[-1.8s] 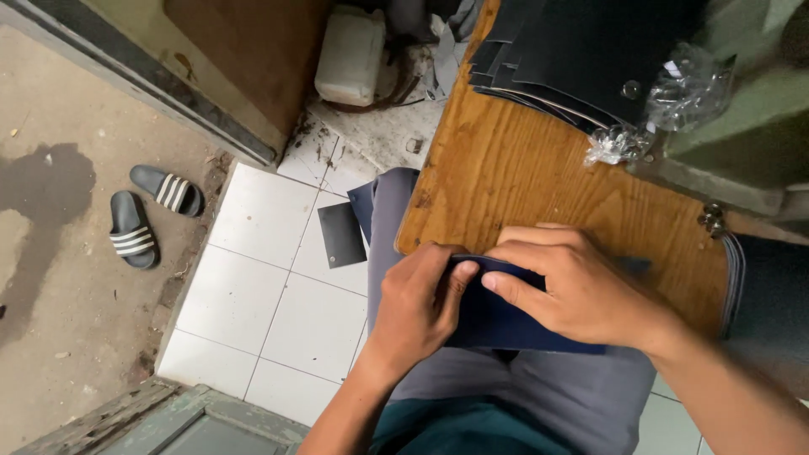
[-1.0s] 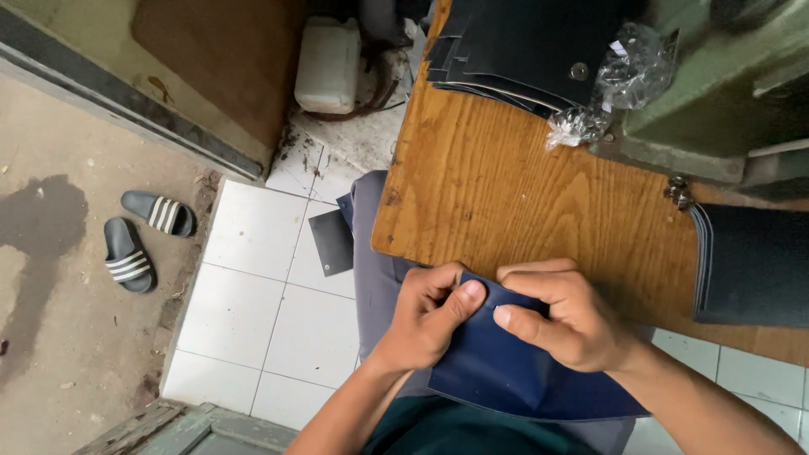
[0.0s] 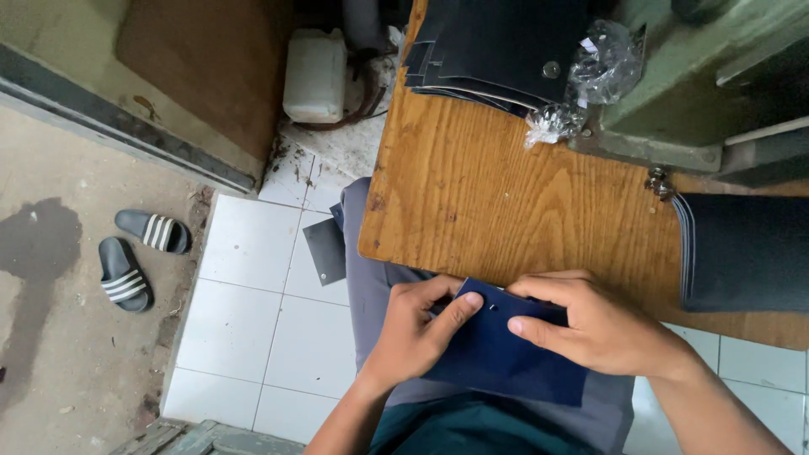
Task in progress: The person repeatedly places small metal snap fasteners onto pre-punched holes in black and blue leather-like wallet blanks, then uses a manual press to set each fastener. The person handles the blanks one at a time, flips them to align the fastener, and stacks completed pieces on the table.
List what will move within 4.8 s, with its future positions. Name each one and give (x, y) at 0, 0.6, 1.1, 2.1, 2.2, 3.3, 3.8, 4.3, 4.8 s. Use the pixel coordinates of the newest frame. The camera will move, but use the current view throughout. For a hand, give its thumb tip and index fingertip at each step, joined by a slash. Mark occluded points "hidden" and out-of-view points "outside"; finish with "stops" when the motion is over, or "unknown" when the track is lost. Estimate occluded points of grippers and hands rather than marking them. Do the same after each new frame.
black and blue wallet blank: (506, 348) (520, 297) (509, 252) (462, 218) (458, 216) outside outside stops
left hand: (474, 301)/(476, 304) (434, 267)/(439, 252) (399, 250)/(409, 232) (500, 327)/(511, 310) (501, 345)/(519, 329) (418, 304)/(414, 287) (477, 289)/(488, 277) (701, 294)/(719, 262) (768, 327)/(771, 275)
right hand: (514, 328)/(506, 315) (615, 272)/(602, 264) (665, 271)/(595, 207) (574, 297)/(515, 213) (516, 281)/(501, 223) (561, 79)/(579, 20) (650, 220)/(651, 202) outside outside

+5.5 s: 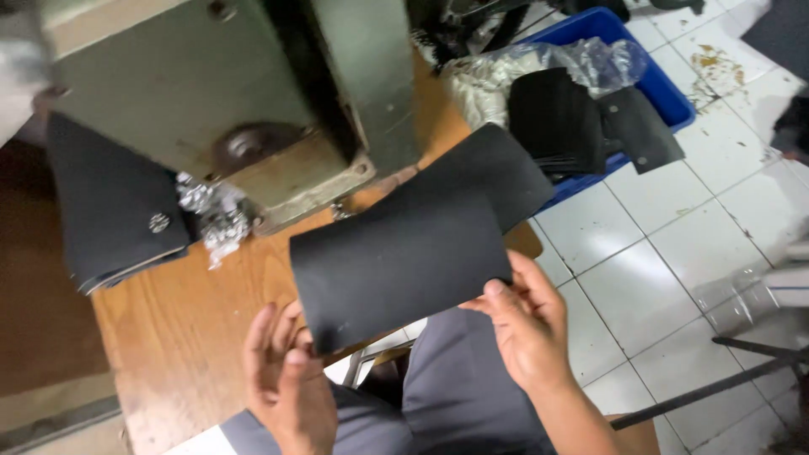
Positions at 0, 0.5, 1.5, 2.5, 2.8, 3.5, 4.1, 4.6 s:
black and blue wallet blank: (399, 268) (219, 342) stops
metal snap fastener: hidden hidden (296, 246) (293, 263) (291, 267) (283, 261) (267, 248) (265, 252)
metal snap fastener half: hidden hidden (305, 242) (295, 262) (295, 267) (287, 262) (283, 267) hidden
left hand: (304, 356)/(265, 306) (141, 413)/(124, 400) (280, 255)/(280, 249) (280, 272)/(282, 270) (279, 272)/(283, 279) (271, 265)/(277, 269) (259, 256)/(270, 257) (259, 261)/(269, 262)
right hand: (494, 288)/(488, 249) (317, 277)/(301, 251) (314, 248)/(309, 233) (303, 268)/(296, 251) (300, 265)/(298, 258) (291, 261)/(293, 261) (287, 264)/(290, 268) (300, 250)/(299, 243)

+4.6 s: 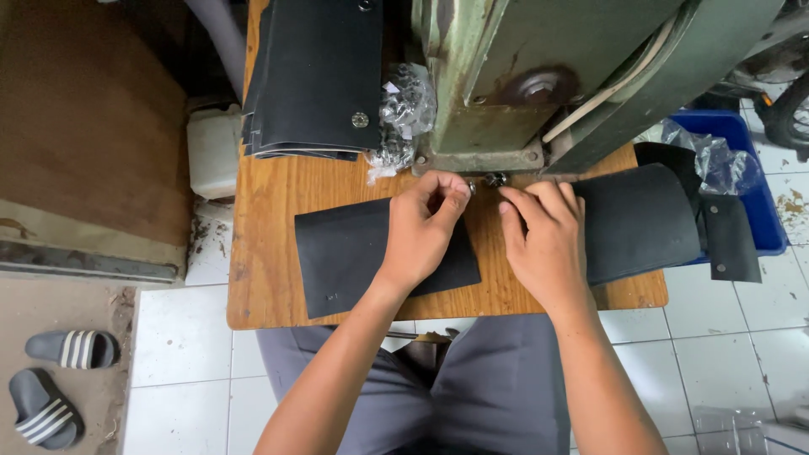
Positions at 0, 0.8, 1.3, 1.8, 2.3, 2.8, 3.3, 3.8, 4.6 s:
black and blue wallet blank: (373, 257) (373, 257) (373, 257) (373, 257) (373, 257) (400, 270) (386, 252) (383, 249) (377, 251)
metal snap fastener: (470, 188) (463, 271) (411, 325) (410, 348) (416, 343) (401, 339) (375, 334) (368, 332) hidden
left hand: (462, 194)/(466, 199) (450, 282)/(450, 274) (406, 329)/(403, 316) (402, 347)/(396, 347) (360, 345)/(364, 312) (318, 308)/(302, 291) (326, 324)/(310, 294) (328, 333)/(336, 314) (336, 351)/(334, 333)
right hand: (504, 200)/(502, 193) (460, 291)/(465, 254) (415, 341)/(421, 315) (419, 365)/(423, 345) (419, 361)/(415, 335) (404, 352)/(405, 338) (382, 340)/(376, 331) (374, 335)/(368, 330) (380, 336)/(373, 318)

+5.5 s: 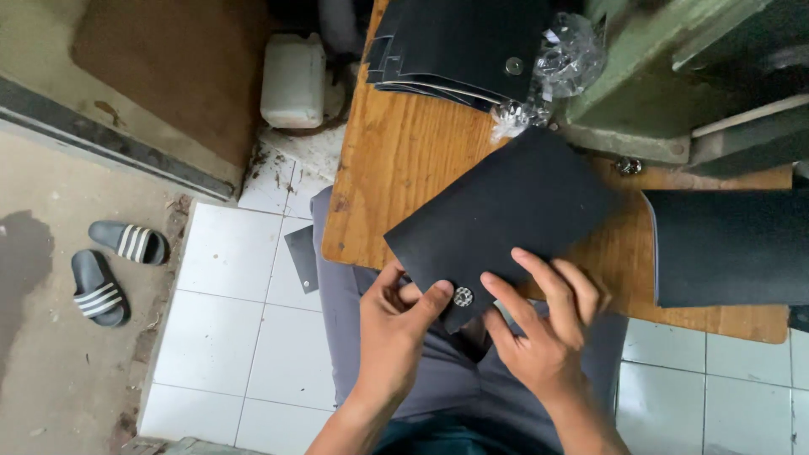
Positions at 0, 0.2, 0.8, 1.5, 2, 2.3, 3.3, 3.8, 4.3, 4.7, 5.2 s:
black and blue wallet blank: (499, 221) (508, 227) (453, 258) (451, 241) (452, 234) (454, 233) (444, 233) (445, 231) (451, 234) (454, 227) (456, 226)
left hand: (442, 292)/(435, 262) (421, 287)/(437, 290) (395, 237)/(396, 236) (383, 198)/(387, 174) (384, 195)/(385, 173) (385, 196)/(386, 174) (390, 213)/(380, 175) (387, 210)/(379, 173) (388, 210)/(379, 171) (365, 205)/(344, 157) (493, 251)/(495, 210)
right hand: (498, 298)/(486, 278) (518, 276)/(493, 281) (429, 210)/(429, 208) (404, 186)/(392, 189) (431, 196)/(405, 183) (447, 199)/(409, 185) (394, 190)/(391, 179) (393, 186)/(405, 174) (422, 175)/(419, 170) (521, 209)/(519, 181) (530, 234)/(554, 172)

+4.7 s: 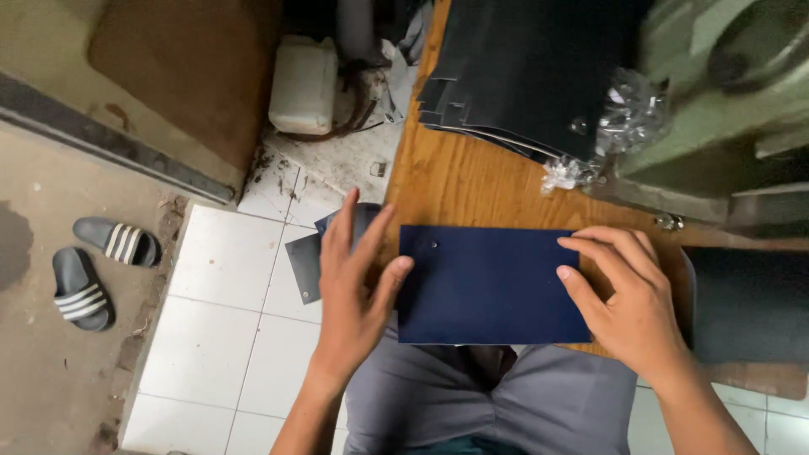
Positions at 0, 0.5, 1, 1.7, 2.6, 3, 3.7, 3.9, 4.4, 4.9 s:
black and blue wallet blank: (496, 286) (501, 284) (507, 279) (494, 287) (503, 270) (487, 274) (448, 285) (445, 283) stops
left hand: (411, 260)/(394, 209) (538, 318)/(545, 279) (531, 330)/(542, 317) (454, 284)/(430, 218) (449, 268)/(424, 203) (412, 262)/(371, 211) (368, 237)/(379, 225) (365, 234)/(379, 254) (366, 231)/(368, 262) (363, 222)/(369, 255)
right hand: (564, 272)/(564, 243) (570, 297)/(600, 238) (576, 299)/(601, 240) (492, 258)/(505, 251) (455, 234)/(485, 218) (437, 240)/(484, 220) (397, 236)/(448, 226) (393, 236)/(445, 227) (395, 238)/(437, 229) (409, 238)/(441, 225)

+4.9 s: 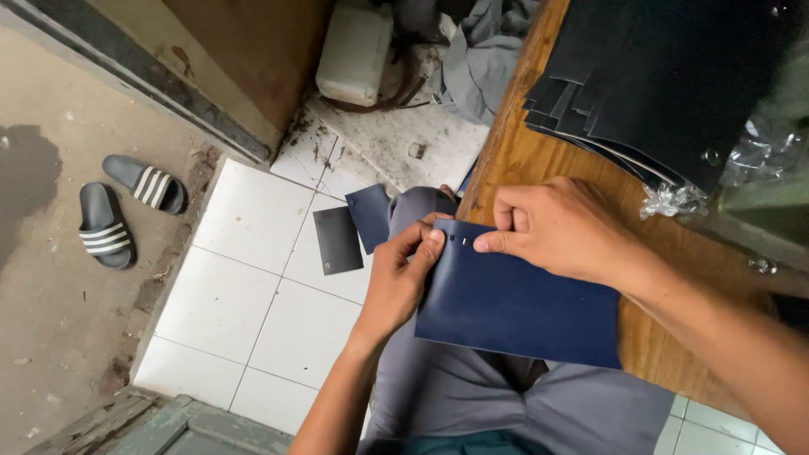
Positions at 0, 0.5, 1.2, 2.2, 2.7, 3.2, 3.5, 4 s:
black and blue wallet blank: (521, 298) (544, 310) (547, 304) (573, 388) (584, 416) outside outside outside
left hand: (443, 229)/(441, 263) (460, 262)/(442, 243) (474, 268)/(456, 227) (518, 326)/(518, 326) (575, 380)/(549, 343) (602, 411)/(572, 423) (594, 407)/(585, 423) (594, 399)/(579, 420)
right hand: (483, 249)/(518, 240) (465, 247)/(472, 236) (454, 257)/(462, 239) (542, 327)/(536, 330) (580, 376)/(581, 370) (607, 430)/(613, 427) (618, 451)/(623, 453) (613, 427)/(607, 420)

